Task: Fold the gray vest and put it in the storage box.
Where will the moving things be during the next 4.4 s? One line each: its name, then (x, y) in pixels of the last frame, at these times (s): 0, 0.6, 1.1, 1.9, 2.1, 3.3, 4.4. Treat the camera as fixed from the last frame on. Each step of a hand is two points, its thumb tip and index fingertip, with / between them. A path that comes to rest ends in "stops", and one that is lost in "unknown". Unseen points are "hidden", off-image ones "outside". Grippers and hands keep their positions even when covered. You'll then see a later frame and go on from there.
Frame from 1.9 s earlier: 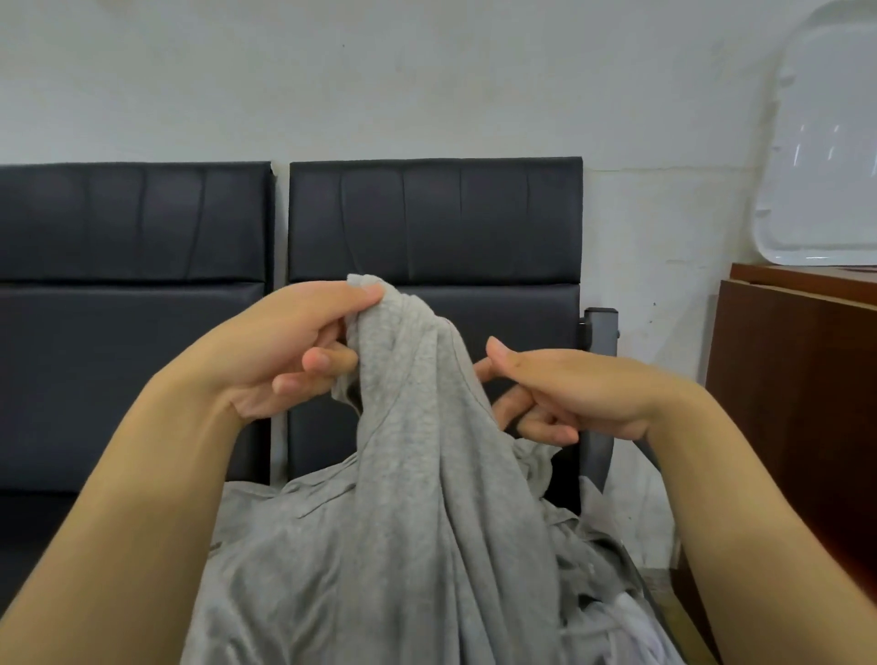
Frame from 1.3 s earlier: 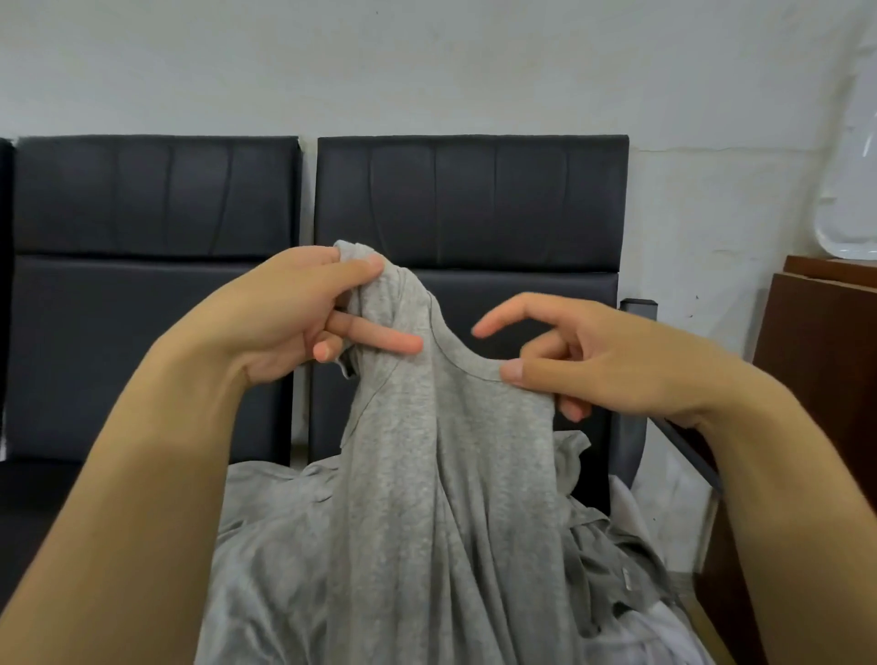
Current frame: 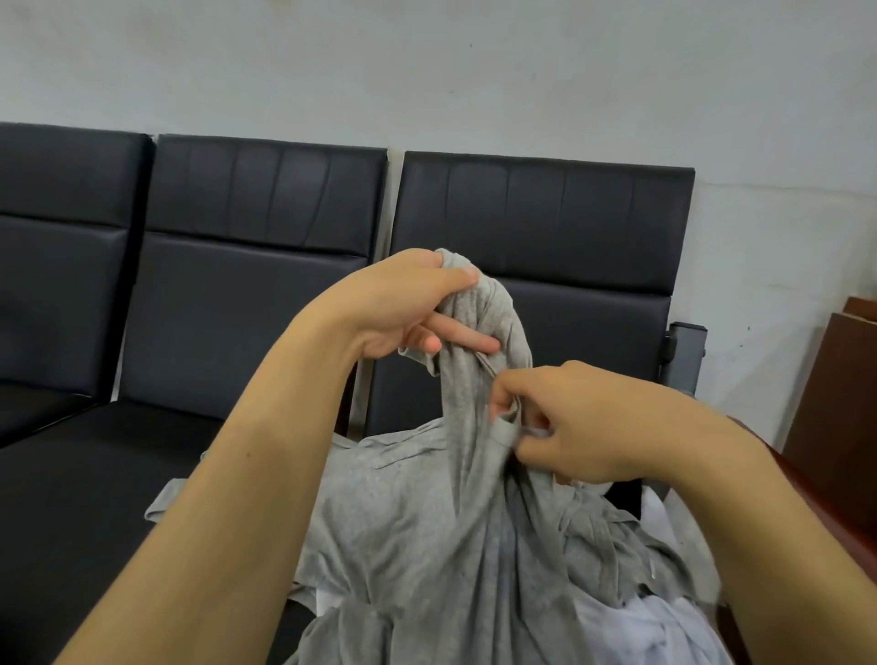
gray vest: (486, 514) (478, 462) (485, 462) (499, 456) (491, 424) (598, 430) (617, 403)
left hand: (476, 275)/(482, 296) (414, 259)/(432, 281) (406, 259)/(413, 280) (362, 189)/(344, 219) (360, 150)/(370, 186) (528, 323)/(509, 382) (529, 248)/(549, 236)
right hand: (509, 434)/(494, 422) (546, 404)/(531, 417) (564, 377)/(553, 405) (613, 324)/(577, 307) (624, 285)/(639, 341) (706, 211)/(676, 152) (784, 154)/(723, 108)

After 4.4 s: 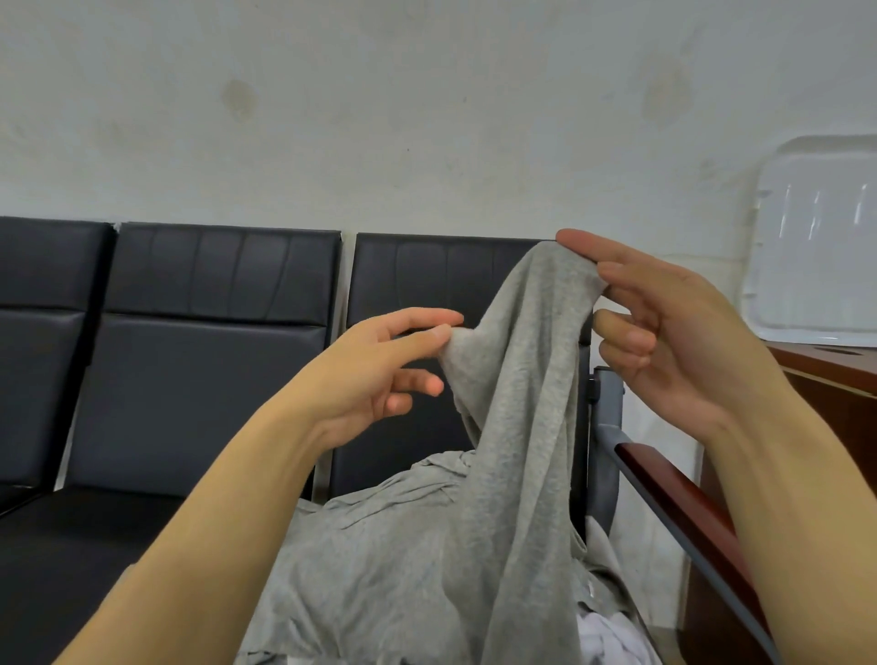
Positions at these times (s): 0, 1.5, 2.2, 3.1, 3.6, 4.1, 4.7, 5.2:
gray vest: (521, 446) (522, 405) (539, 465) (485, 451) (471, 465) (438, 345) (495, 602) outside
left hand: (450, 334)/(465, 323) (344, 160)/(363, 131) (395, 292)/(412, 264) (368, 239)/(396, 205) (384, 265)/(386, 278) (411, 142)/(394, 158) (408, 572)/(388, 596) outside
right hand: (598, 274)/(560, 245) (699, 177)/(666, 129) (652, 236)/(615, 226) (681, 208)/(688, 193) (657, 231)/(645, 234) (568, 154)/(553, 177) (594, 544)/(586, 569) outside

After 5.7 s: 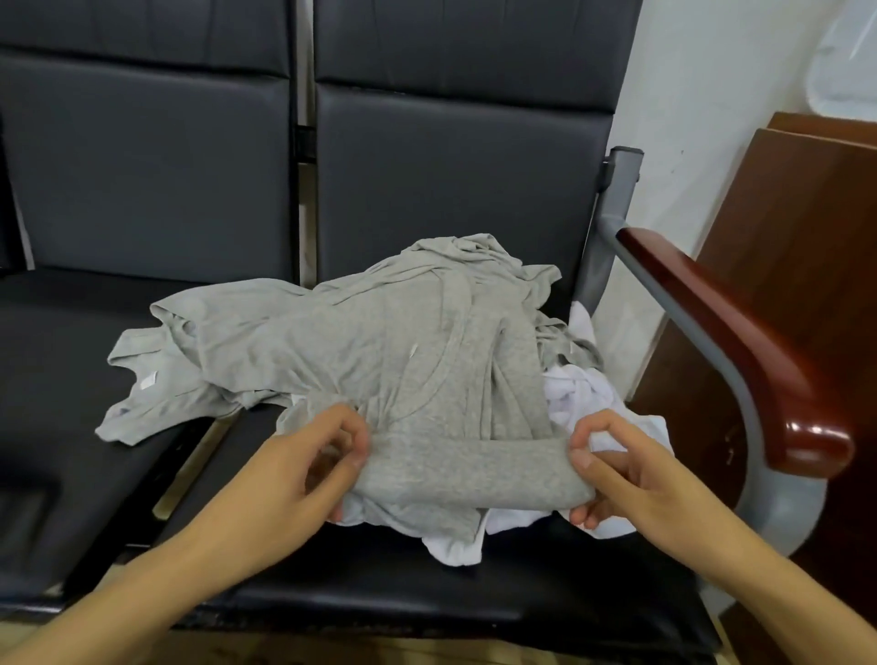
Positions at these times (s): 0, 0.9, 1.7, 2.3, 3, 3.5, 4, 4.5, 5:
gray vest: (469, 459) (470, 400) (467, 361) (458, 360) (455, 352) (451, 312) (448, 311) (447, 305) (452, 271)
left hand: (360, 458)/(366, 459) (384, 402)/(388, 404) (399, 369)/(404, 346) (395, 391)/(402, 356) (399, 367)/(404, 358) (393, 294)/(388, 317) (372, 308)/(380, 311) (391, 311)/(391, 313) (433, 285)/(414, 247)
right hand: (572, 456)/(569, 452) (566, 390)/(550, 407) (534, 351)/(539, 328) (524, 392)/(513, 355) (535, 359)/(514, 354) (512, 290)/(541, 295) (505, 293)/(520, 301) (508, 347)/(496, 306) (494, 261)/(498, 263)

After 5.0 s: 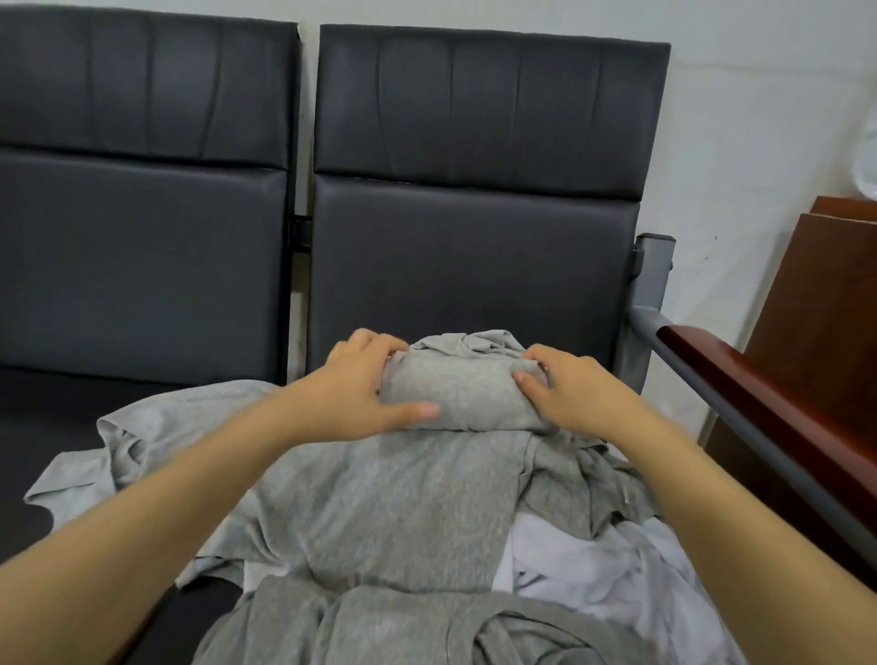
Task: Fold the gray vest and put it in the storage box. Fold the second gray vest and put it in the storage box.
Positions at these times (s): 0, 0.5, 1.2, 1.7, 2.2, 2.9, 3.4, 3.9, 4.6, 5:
gray vest: (463, 392) (461, 403) outside hidden hidden hidden hidden hidden hidden hidden
left hand: (439, 409)/(415, 354) (422, 433)/(446, 377) (52, 525)/(102, 444) unknown
right hand: (515, 371)/(519, 371) (476, 431)/(485, 388) (152, 565)/(85, 451) unknown

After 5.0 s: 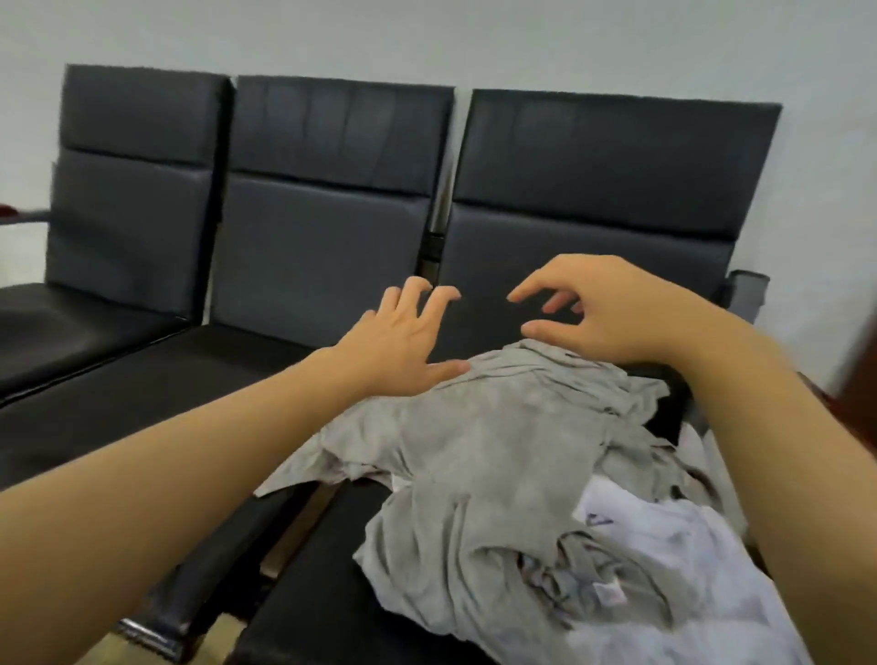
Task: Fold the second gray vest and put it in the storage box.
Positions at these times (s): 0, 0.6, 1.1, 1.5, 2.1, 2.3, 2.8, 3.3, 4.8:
gray vest: (493, 432) (493, 432) (510, 422) (500, 361) (514, 348) (508, 377) (487, 441) (467, 436) (537, 399)
left hand: (471, 362)/(455, 292) (603, 486)/(578, 415) (554, 352)/(547, 364) (475, 304)/(480, 301) (431, 266)/(445, 267) (455, 295)/(476, 304) (389, 366)/(399, 360) (351, 422)/(341, 388) (526, 343)/(522, 314)
right hand: (521, 330)/(504, 303) (623, 417)/(603, 393) (583, 392)/(580, 390) (637, 309)/(642, 303) (627, 282)/(624, 284) (610, 303)/(608, 313) (535, 388)/(537, 385) (535, 412)/(520, 395) (581, 298)/(579, 316)

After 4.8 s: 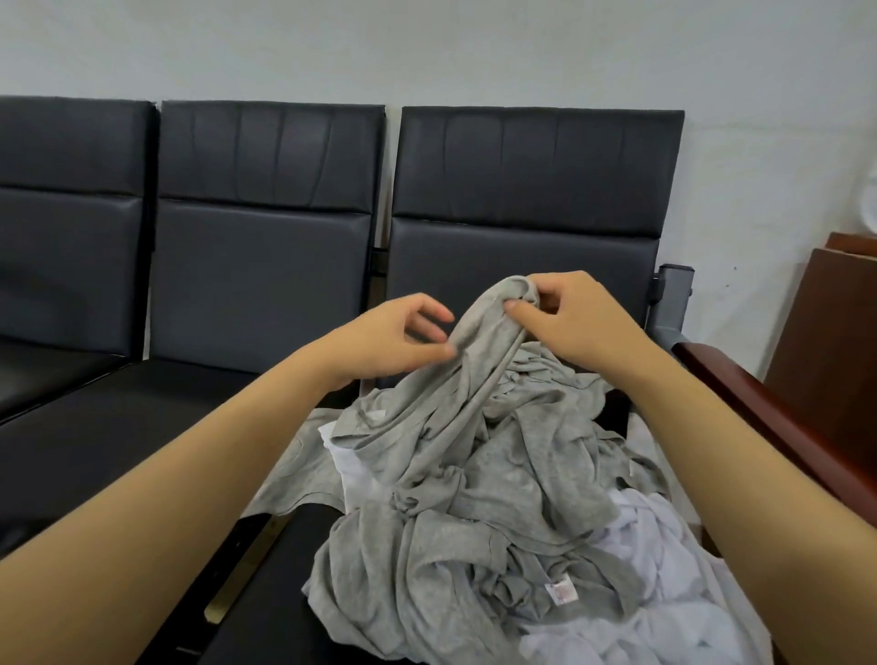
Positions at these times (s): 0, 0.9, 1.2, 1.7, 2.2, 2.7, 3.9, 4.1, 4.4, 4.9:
gray vest: (473, 404) (484, 381) (480, 395) (476, 399) (478, 399) (482, 404) (487, 411) (473, 408) (469, 412) (466, 395)
left hand: (459, 350)/(456, 322) (424, 223)/(427, 228) (428, 226)/(431, 234) (423, 252)/(427, 260) (414, 274)/(414, 285) (429, 337)/(419, 361) (392, 299)/(422, 270) (372, 294)/(402, 240) (370, 269)/(381, 220) (351, 196)/(357, 199)
right hand: (508, 302)/(508, 319) (546, 310)/(543, 311) (490, 307)/(508, 297) (507, 272)/(490, 280) (523, 252)/(501, 237) (531, 273)/(537, 184) (521, 285)/(514, 262) (517, 292)/(509, 271) (527, 286)/(518, 272) (555, 228)/(539, 228)

